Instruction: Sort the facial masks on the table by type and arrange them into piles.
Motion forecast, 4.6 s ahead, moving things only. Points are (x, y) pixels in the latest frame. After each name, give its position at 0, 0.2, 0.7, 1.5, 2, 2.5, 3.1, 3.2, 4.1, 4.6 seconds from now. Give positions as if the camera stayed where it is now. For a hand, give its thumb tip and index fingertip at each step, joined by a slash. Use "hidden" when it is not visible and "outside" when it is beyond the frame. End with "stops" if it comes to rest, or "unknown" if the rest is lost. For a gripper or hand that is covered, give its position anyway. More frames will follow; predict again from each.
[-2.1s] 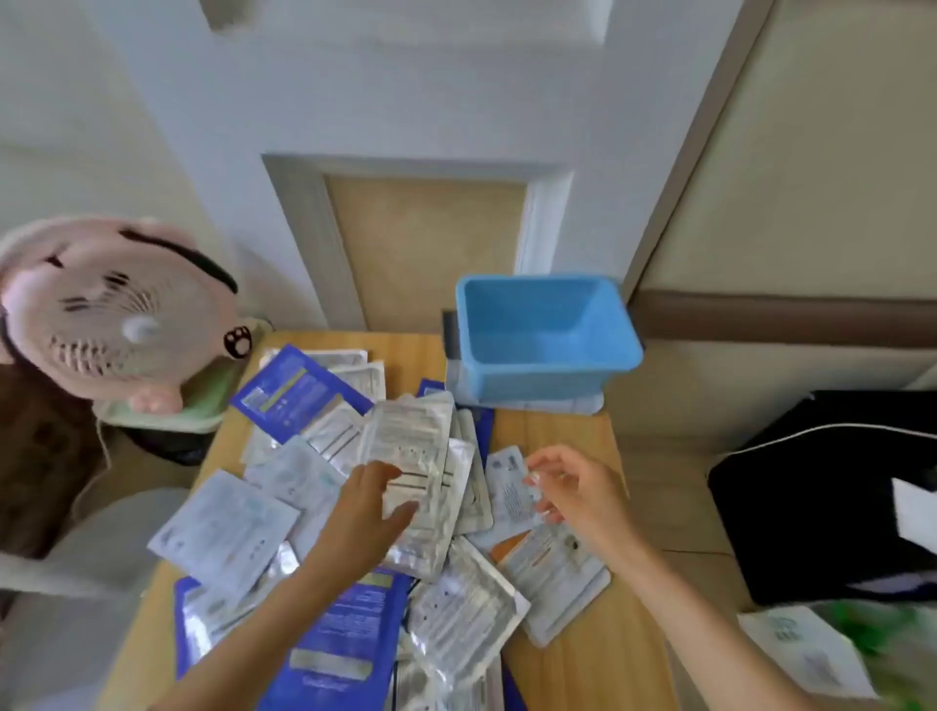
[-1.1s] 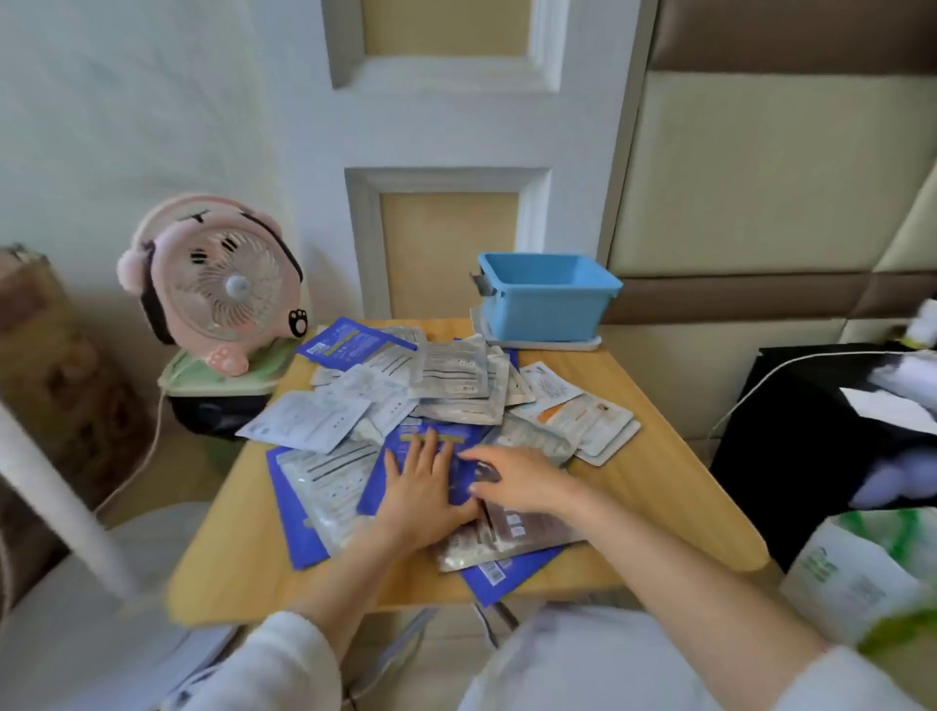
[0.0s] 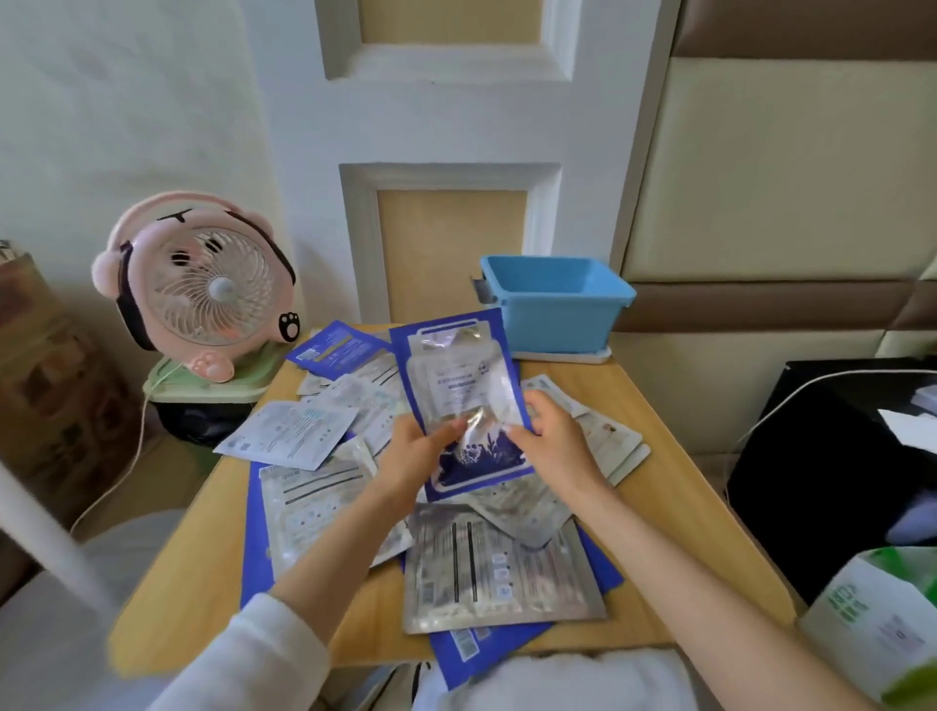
blue floral mask packet: (461, 403) (435, 407) (409, 411) (411, 416) (425, 420) (416, 425) (398, 417) (386, 413) (390, 407) (281, 387)
blue floral mask packet: (505, 623) (505, 623) (552, 518) (565, 496) (510, 337) (520, 409) (488, 424) (480, 414) (421, 414) (292, 376)
silver mask packet: (498, 569) (498, 569) (540, 496) (535, 504) stops
silver mask packet: (524, 506) (524, 506) (525, 439) stops
left hand: (462, 422)/(464, 427) (435, 424)/(433, 418) (414, 429)/(413, 421) (415, 430)/(417, 424) (414, 423)/(426, 424) (414, 429)/(422, 426) (410, 417)/(425, 412) (404, 426)/(422, 414) (422, 427)/(423, 413) (298, 395)/(297, 372)
right hand: (503, 423)/(500, 403) (500, 509)/(494, 479) (491, 545)/(483, 473) (502, 532)/(507, 542) (526, 397)/(528, 383) (475, 415)/(462, 404) (433, 485)/(424, 483) (429, 485)/(424, 480) (418, 485)/(422, 489) (305, 583)/(296, 513)

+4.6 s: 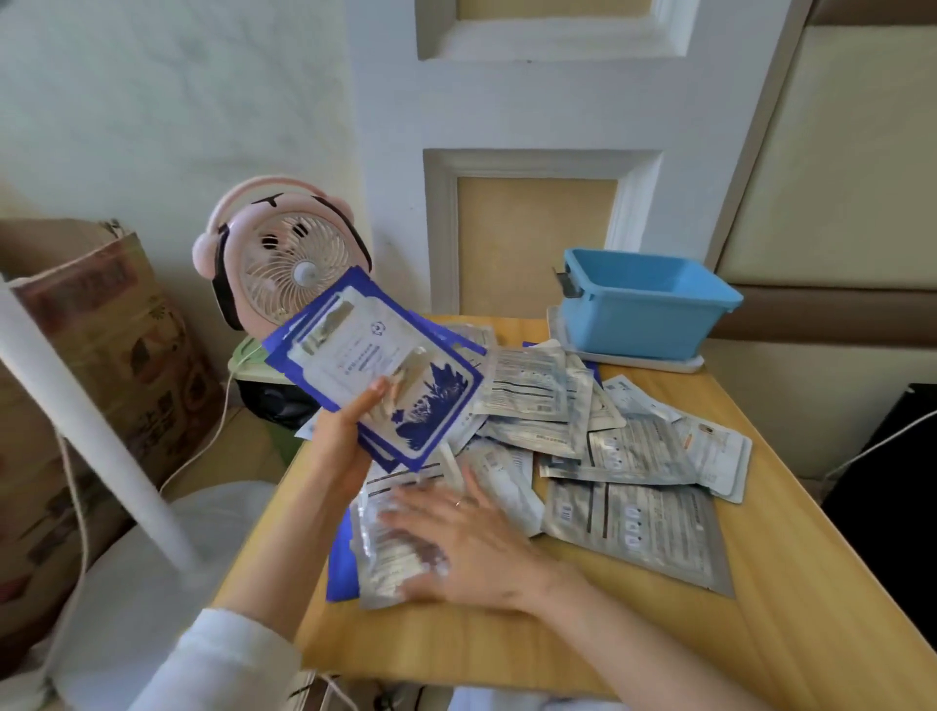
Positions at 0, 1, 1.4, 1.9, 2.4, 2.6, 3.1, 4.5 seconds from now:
blue floral mask packet: (366, 377) (325, 443) (322, 436) (417, 443) (384, 417) hidden hidden hidden
blue floral mask packet: (381, 367) (340, 434) (336, 427) (440, 454) (394, 406) hidden hidden hidden
blue floral mask packet: (346, 557) (346, 557) (367, 522) (491, 440) (400, 390) (373, 431) (318, 547) (331, 542)
silver mask packet: (410, 525) (478, 460) (487, 453) (487, 453) (487, 453) (487, 453) (487, 453) (518, 493)
white mask packet with blue stripe: (502, 484) (478, 511) (478, 514) (478, 518) (478, 522) (478, 522) (476, 504) hidden
left hand: (386, 387)/(385, 363) (321, 432)/(345, 422) (330, 424)/(345, 413) (421, 405)/(445, 424) (389, 418)/(381, 388) (391, 473)/(371, 441) (321, 570)/(264, 519) (471, 407)/(461, 412)
right hand: (392, 583)/(380, 507) (403, 571)/(408, 512) (399, 537)/(409, 549) (470, 341)/(482, 347) (425, 438)/(426, 404) (404, 478)/(410, 435) (460, 526)/(444, 502) (575, 500)/(567, 503)

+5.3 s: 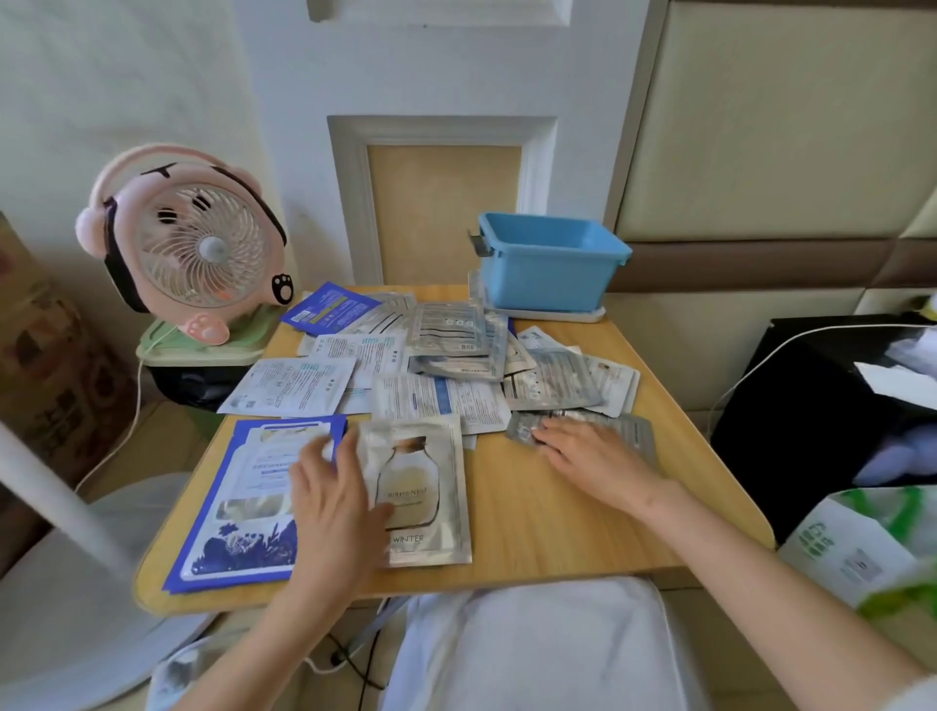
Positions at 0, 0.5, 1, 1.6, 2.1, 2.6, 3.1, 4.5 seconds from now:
silver mask packet: (583, 437) (592, 444) (492, 380) (460, 356) (403, 471) (414, 483) (412, 483) hidden
silver mask packet: (448, 330) (448, 330) (448, 330) (448, 330) (448, 330) (447, 330) (415, 302) (417, 484)
silver mask packet: (463, 361) (463, 361) (463, 361) (463, 361) (463, 361) hidden hidden (425, 350)
left hand: (385, 514)/(360, 435) (473, 531)/(455, 460) (447, 407)/(440, 393) (462, 387)/(472, 379) (395, 492)/(362, 461) (435, 523)/(438, 464) (420, 382)/(410, 379) (406, 375)/(407, 380)
right hand: (538, 443)/(531, 433) (550, 429)/(539, 425) (538, 362)/(535, 341) (488, 399)/(488, 392) (482, 373)/(473, 352) (423, 364)/(440, 322) (459, 342)/(455, 330) (491, 318)/(475, 313)

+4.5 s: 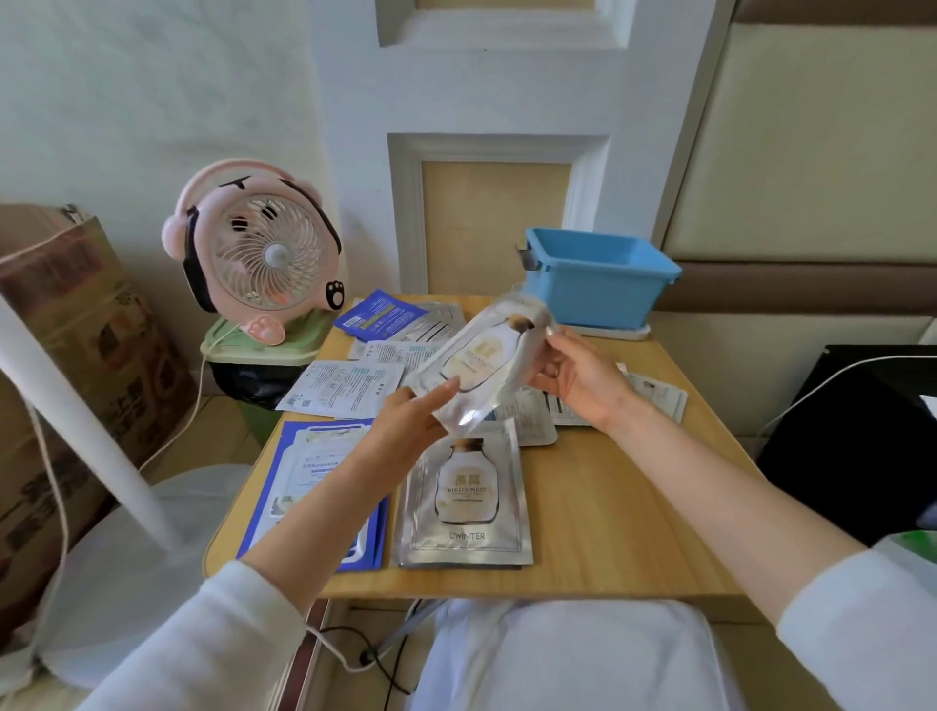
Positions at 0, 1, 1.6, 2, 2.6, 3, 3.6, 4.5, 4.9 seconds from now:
silver mask packet: hidden (582, 401) (599, 397) (597, 388) (573, 368) (543, 433) (462, 464) (467, 481) (468, 476)
silver mask packet: (480, 361) (466, 482) (468, 482) (468, 487) (468, 487) (468, 487) hidden hidden hidden
left hand: (461, 384)/(459, 389) (447, 462)/(400, 446) (494, 532)/(490, 469) (489, 526)/(496, 440) (534, 386)/(524, 374) (442, 305)/(509, 361) (438, 452)/(433, 452) (504, 523)/(505, 438) (506, 528)/(504, 442)
right hand: (543, 333)/(527, 327) (557, 443)/(571, 378) (603, 414)/(597, 390) (603, 403)/(597, 401) (614, 376)/(616, 377) (573, 400)/(566, 396) (579, 390)/(581, 378) (497, 374)/(496, 371) (500, 368)/(495, 367)

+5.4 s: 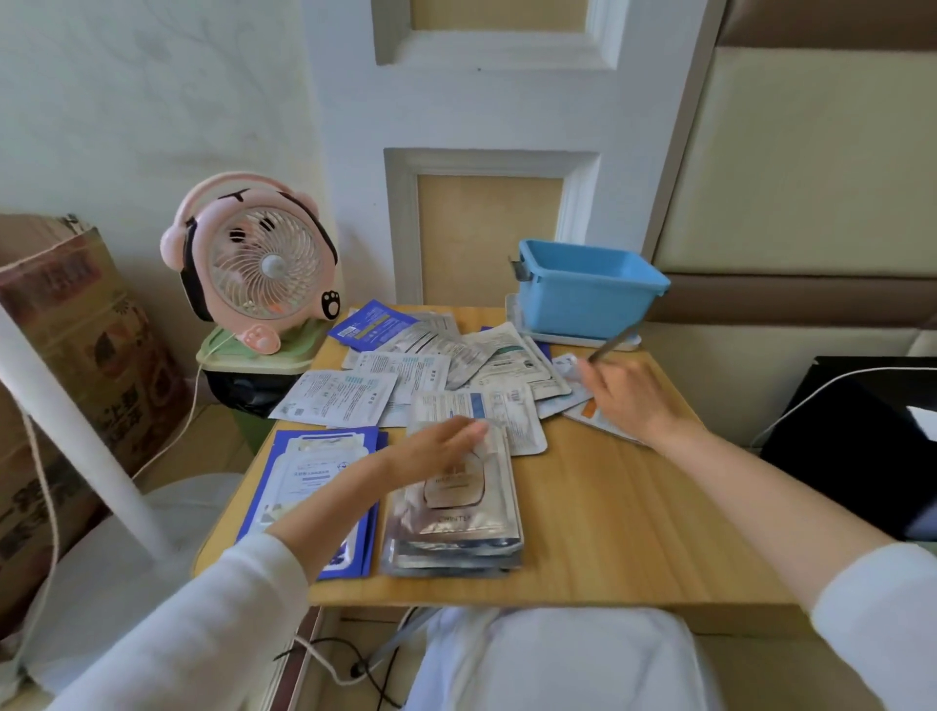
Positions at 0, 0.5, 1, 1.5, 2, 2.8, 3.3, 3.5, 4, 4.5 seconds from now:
silver mask packet: (615, 342) (571, 374) (569, 423) (587, 499) (587, 499) (587, 499) hidden hidden hidden hidden
silver mask packet: (417, 340) (417, 340) (417, 340) (456, 355) (517, 348) (583, 459) (587, 499) (582, 502) (574, 517) (565, 472)
left hand: (496, 425)/(488, 438) (579, 441)/(579, 405) (533, 393)/(528, 388) (469, 390)/(467, 381) (506, 359)/(512, 327) (543, 420)/(525, 381) (491, 426)/(468, 407) (497, 450)/(473, 420) (490, 407)/(466, 398) (455, 355)/(455, 348)
right hand: (582, 351)/(582, 383) (545, 390)/(545, 402) (581, 408)/(576, 399) (579, 432)/(605, 427) (572, 391)/(586, 351) (588, 418)/(592, 406) (560, 448)/(560, 424) (555, 452)/(557, 440) (540, 448)/(539, 440) (498, 362)/(495, 359)

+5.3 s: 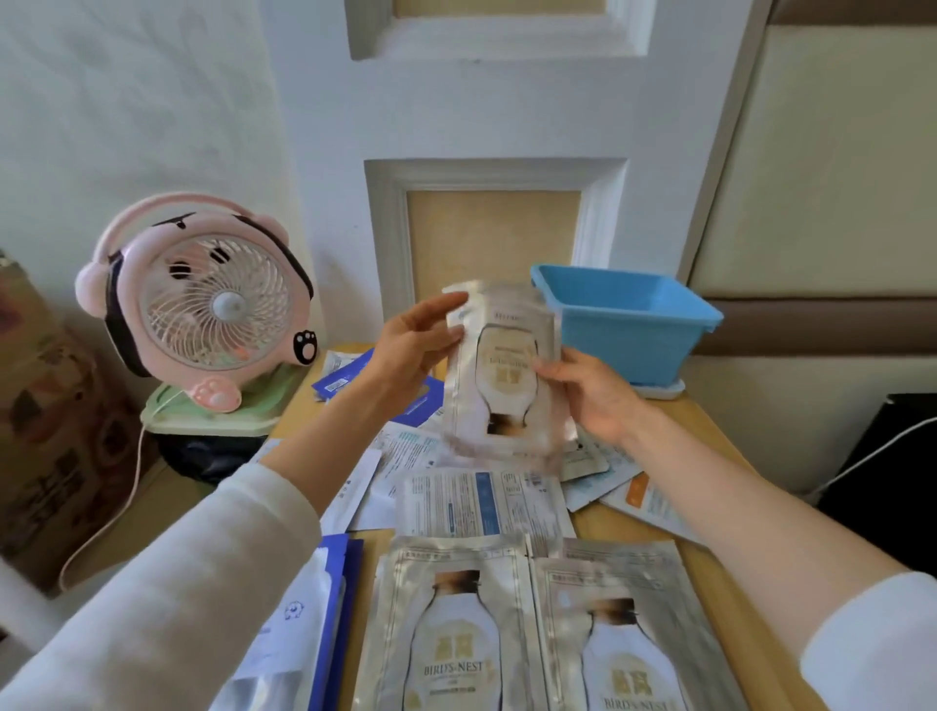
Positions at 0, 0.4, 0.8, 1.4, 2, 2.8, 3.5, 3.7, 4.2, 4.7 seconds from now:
silver mask packet: (504, 377) (521, 410) (511, 427) (511, 451) (509, 458) (537, 433) (634, 438) (685, 498) (765, 467) (680, 508)
silver mask packet: (429, 378) (429, 378) (429, 378) (429, 378) (439, 362) (506, 391) (580, 438) (624, 511) (646, 673) (644, 676)
small blue mask packet: (378, 388) (389, 386) (410, 404) (433, 409) stops
white and green mask packet: hidden (348, 395) (348, 395) (369, 388) (413, 384) stops
left hand: (459, 333)/(460, 299) (448, 408)/(431, 401) (461, 427)/(458, 412) (315, 379)/(284, 370) (392, 357)/(375, 359) (535, 428)/(534, 423) (553, 433)/(534, 424) (572, 498)/(556, 494) (588, 613)/(535, 526) (618, 497)/(626, 497)
right hand: (527, 365)/(520, 352) (540, 392)/(533, 391) (523, 400)/(519, 401) (516, 420)/(512, 418) (515, 420)/(510, 420) (532, 399)/(524, 401) (610, 406)/(611, 395) (651, 458)/(657, 461) (811, 423)/(817, 435) (715, 463)/(702, 444)

